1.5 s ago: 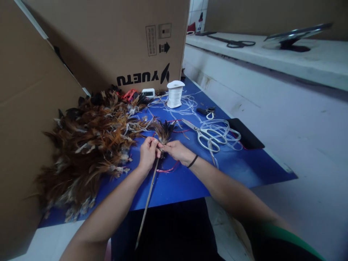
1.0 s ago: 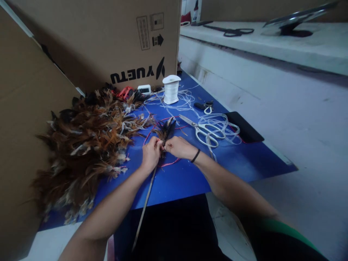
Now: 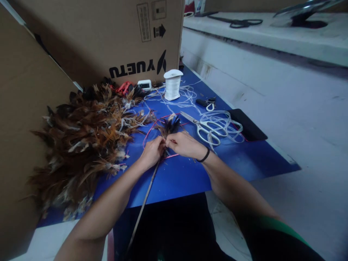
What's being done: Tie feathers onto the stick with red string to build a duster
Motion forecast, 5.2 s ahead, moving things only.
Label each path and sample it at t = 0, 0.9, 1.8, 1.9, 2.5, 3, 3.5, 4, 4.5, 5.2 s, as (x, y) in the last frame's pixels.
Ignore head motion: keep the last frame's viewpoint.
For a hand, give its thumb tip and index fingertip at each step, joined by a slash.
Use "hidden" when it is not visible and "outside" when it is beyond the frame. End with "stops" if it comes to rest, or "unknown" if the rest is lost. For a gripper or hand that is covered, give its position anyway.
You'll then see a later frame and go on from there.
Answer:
wooden stick with feather tuft: (152, 178) (153, 177) (153, 178) (153, 178) (154, 176) (154, 175) (152, 176) (145, 178) stops
left hand: (164, 144)/(167, 146) (161, 144)/(162, 146) (160, 146)/(163, 147) (160, 146)/(163, 147) (167, 145)/(161, 145) (167, 146)/(160, 144) (165, 146)/(160, 144) (160, 145)/(163, 145) (161, 146)/(165, 143) (160, 145)/(163, 143)
right hand: (170, 143)/(168, 148) (167, 140)/(163, 143) (168, 141)/(164, 143) (168, 141)/(166, 144) (168, 147)/(169, 151) (172, 142)/(167, 143) (166, 144)/(162, 140) (166, 143)/(164, 139) (165, 143)/(165, 136) (167, 141)/(161, 137)

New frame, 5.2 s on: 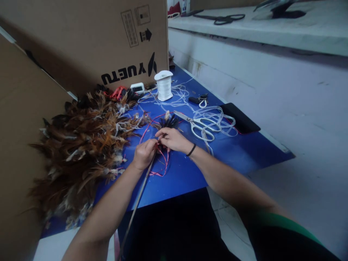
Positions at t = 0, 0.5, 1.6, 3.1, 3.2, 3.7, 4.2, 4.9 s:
red string: (164, 159) (164, 160) (155, 158) (153, 164) (153, 161) (163, 154) (162, 154) (166, 150)
left hand: (156, 146)/(159, 143) (158, 147)/(160, 144) (151, 143)/(155, 141) (151, 138)/(148, 140) (154, 140)/(149, 140) (158, 146)/(157, 146) (155, 145)/(156, 146) (154, 145)/(154, 146)
right hand: (162, 142)/(156, 138) (162, 141)/(157, 138) (162, 143)/(161, 144) (161, 144)/(160, 146) (159, 144)/(159, 147) (160, 145)/(161, 147) (157, 137)/(157, 137) (164, 133)/(163, 134)

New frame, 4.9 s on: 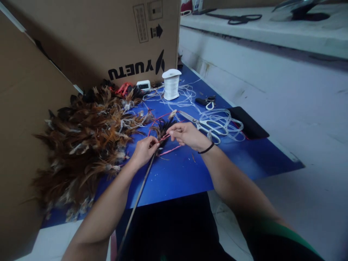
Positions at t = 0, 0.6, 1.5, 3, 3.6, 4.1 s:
red string: (170, 150) (163, 151) (162, 172) (166, 156) stops
right hand: (169, 133)/(168, 134) (165, 151)/(165, 153) (163, 164)/(160, 163) (159, 140)/(161, 131) stops

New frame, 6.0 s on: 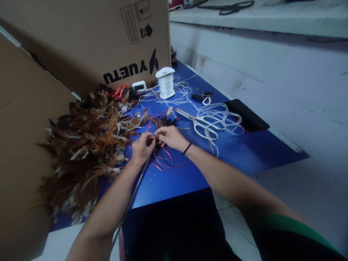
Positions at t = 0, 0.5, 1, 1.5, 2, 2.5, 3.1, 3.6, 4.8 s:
wooden stick with feather tuft: (139, 181) (139, 180) (139, 180) (139, 181) (139, 181) (140, 180) (142, 180) (146, 180) (146, 180)

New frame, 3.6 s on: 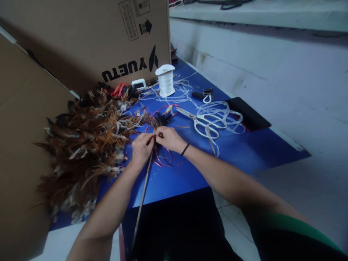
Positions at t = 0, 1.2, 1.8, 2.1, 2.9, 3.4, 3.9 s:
right hand: (158, 138)/(156, 138) (157, 135)/(154, 137) (158, 135)/(155, 137) (157, 136)/(155, 138) (161, 134)/(158, 135) (164, 132)/(163, 134) (159, 136)/(161, 135)

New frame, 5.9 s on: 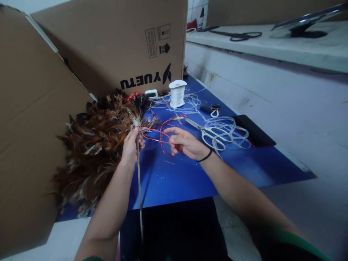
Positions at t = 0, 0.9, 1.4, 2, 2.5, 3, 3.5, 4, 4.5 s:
red string: (160, 138) (163, 132) (165, 144) (163, 144) (162, 146) (173, 127) (177, 147) stops
loose coil of white cord: (228, 132) (228, 132) (228, 132) (228, 132) (228, 132) (228, 132) (230, 126) (222, 125) (232, 127)
left hand: (139, 127)/(144, 130) (138, 129)/(140, 135) (145, 131)/(145, 138) (147, 133)/(148, 139) (149, 134)/(149, 140) (135, 129)/(135, 135) (139, 128)/(141, 132) (140, 133)/(143, 132) (143, 133)/(145, 131)
right hand: (170, 141)/(165, 132) (173, 135)/(171, 133) (149, 132)/(151, 135) (154, 132)/(155, 132) (152, 131)/(156, 136) (199, 107)/(202, 114) (214, 139)/(212, 135) (225, 132)/(223, 134) (211, 140)/(208, 128)

